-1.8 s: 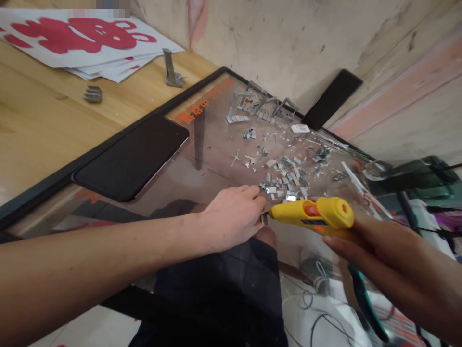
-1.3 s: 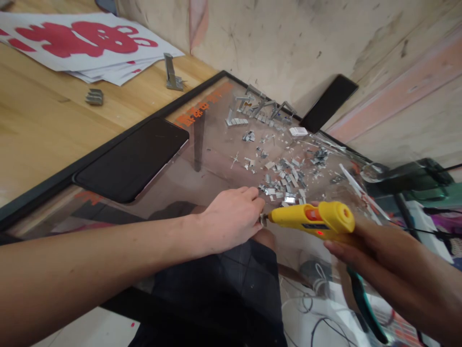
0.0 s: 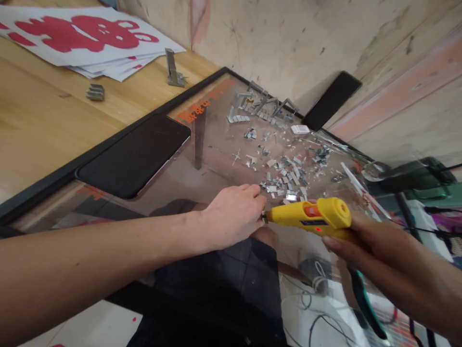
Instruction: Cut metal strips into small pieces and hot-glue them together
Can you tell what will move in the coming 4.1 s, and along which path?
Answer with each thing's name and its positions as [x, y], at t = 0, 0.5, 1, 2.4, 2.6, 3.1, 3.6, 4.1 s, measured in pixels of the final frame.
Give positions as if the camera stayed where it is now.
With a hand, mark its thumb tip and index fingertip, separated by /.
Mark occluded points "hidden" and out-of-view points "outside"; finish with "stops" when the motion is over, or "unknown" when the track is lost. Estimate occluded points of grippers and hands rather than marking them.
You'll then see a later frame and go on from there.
yellow hot glue gun: [313, 215] [315, 216] [313, 215] [311, 215] [313, 214] [315, 212] [313, 218] [326, 220]
right hand: [327, 241]/[323, 240] [331, 243]/[328, 244] [328, 240]/[319, 237] [327, 238]/[313, 230] [329, 239]/[321, 237] [327, 235]/[318, 233] [328, 242]/[315, 236] [339, 245]/[334, 243]

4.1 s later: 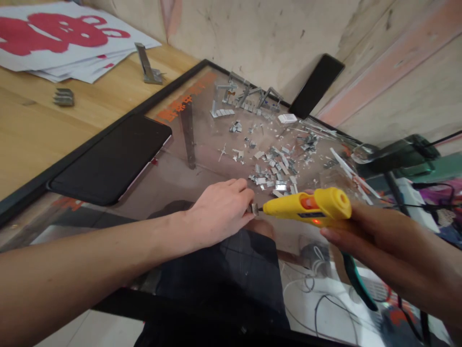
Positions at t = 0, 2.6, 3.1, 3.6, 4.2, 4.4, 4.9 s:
yellow hot glue gun: [310, 206] [340, 241] [346, 218] [353, 227] [361, 234] [369, 233] [376, 238]
small square metal piece: [255, 207] hidden hidden [236, 176] [244, 181] [243, 183] [249, 176]
right hand: [322, 229]/[319, 228] [353, 262]/[357, 223] [357, 236]/[359, 205] [365, 241]/[374, 209] [374, 249]/[382, 217] [368, 249]/[370, 209] [328, 252]/[328, 215]

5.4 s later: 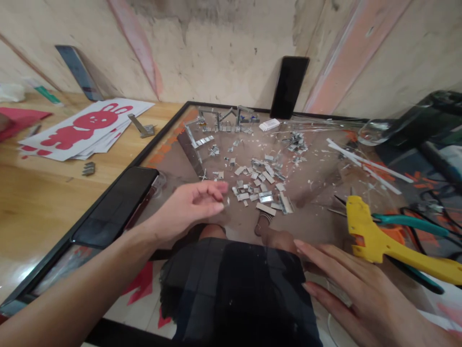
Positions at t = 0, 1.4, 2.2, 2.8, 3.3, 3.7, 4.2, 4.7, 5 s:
small square metal piece: [226, 200] [218, 203] [214, 206] stops
left hand: [223, 207]/[220, 204] [215, 205]/[213, 200] [208, 202]/[200, 197] [208, 183]/[215, 183] [260, 210]/[265, 205] [263, 217]/[262, 210] [241, 190]/[241, 182] [252, 202]/[250, 195] [244, 187]/[247, 190]
right hand: [316, 282]/[298, 246] [312, 286]/[294, 254] [312, 285]/[294, 255] [314, 285]/[292, 259] [315, 292]/[295, 264] [313, 290]/[293, 265] [313, 284]/[292, 262] [296, 239]/[294, 235] [274, 209]/[271, 208]

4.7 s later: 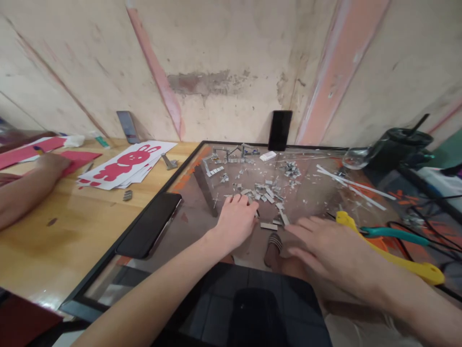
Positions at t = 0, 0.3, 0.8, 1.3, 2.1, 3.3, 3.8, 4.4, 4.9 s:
flat silver metal strip: [269, 227] [265, 224] [269, 206] [261, 204] [256, 213] [255, 228] [260, 232] stops
short silver metal strip: hidden hidden [246, 200] [255, 206] [254, 213] [254, 226] [260, 227] hidden hidden
left hand: [257, 218]/[255, 213] [249, 205]/[252, 208] [246, 196]/[249, 200] [262, 215]/[261, 206] [261, 221]/[247, 223] [254, 229]/[247, 236] [254, 224]/[249, 239] [253, 232]/[252, 235] [257, 237]/[253, 237]
right hand: [294, 246]/[292, 243] [275, 223]/[274, 224] [271, 201]/[271, 207] [262, 203]/[262, 215] [258, 209]/[269, 228] [285, 205]/[280, 206] [288, 219]/[291, 225] [271, 240]/[276, 243] [272, 242]/[276, 244]

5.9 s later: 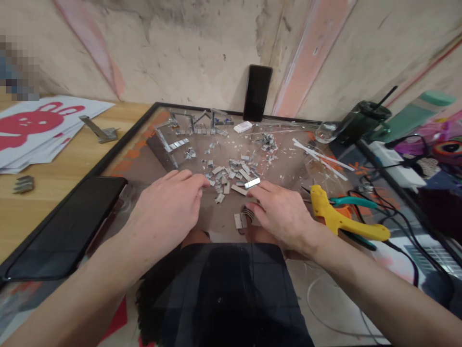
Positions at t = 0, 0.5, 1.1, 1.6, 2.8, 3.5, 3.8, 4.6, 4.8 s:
flat silver metal strip: [238, 221] [238, 221] [236, 221] [240, 214] [238, 189] [242, 226] [239, 223] hidden hidden
left hand: [199, 189]/[207, 190] [216, 207]/[217, 200] [221, 193]/[225, 193] [220, 194]/[227, 192] [224, 191]/[226, 192] [244, 234]/[239, 227] [239, 230]/[235, 225] [232, 225]/[233, 226] [230, 226]/[235, 220]
right hand: [251, 202]/[251, 202] [236, 189]/[237, 189] [244, 220]/[245, 214] [247, 221]/[245, 214] [241, 192]/[247, 206] [249, 215]/[244, 208] [255, 189]/[257, 189] [238, 183]/[237, 183] [210, 180]/[208, 176]

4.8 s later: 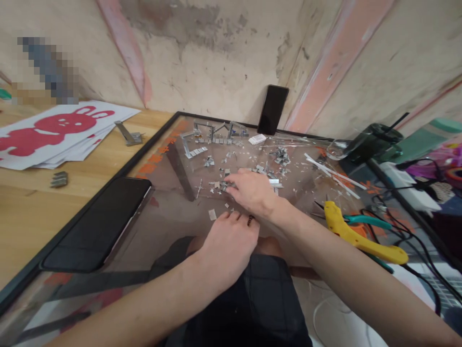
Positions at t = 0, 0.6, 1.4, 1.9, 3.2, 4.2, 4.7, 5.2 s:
small square metal piece: [212, 214] [212, 214] [212, 214] [235, 217] [231, 209] [249, 232] [246, 229] [243, 221]
left hand: [247, 234]/[251, 229] [247, 241]/[254, 239] [211, 222]/[207, 211] [234, 217]/[232, 222] [245, 239]/[240, 229] [247, 237]/[246, 231] [245, 234]/[242, 227] [243, 225]/[239, 219]
right hand: [229, 188]/[226, 184] [237, 188]/[235, 184] [255, 236]/[256, 228] [258, 232]/[259, 228] [251, 245]/[251, 233] [257, 238]/[258, 232] [272, 231]/[271, 218] [360, 250]/[344, 222]

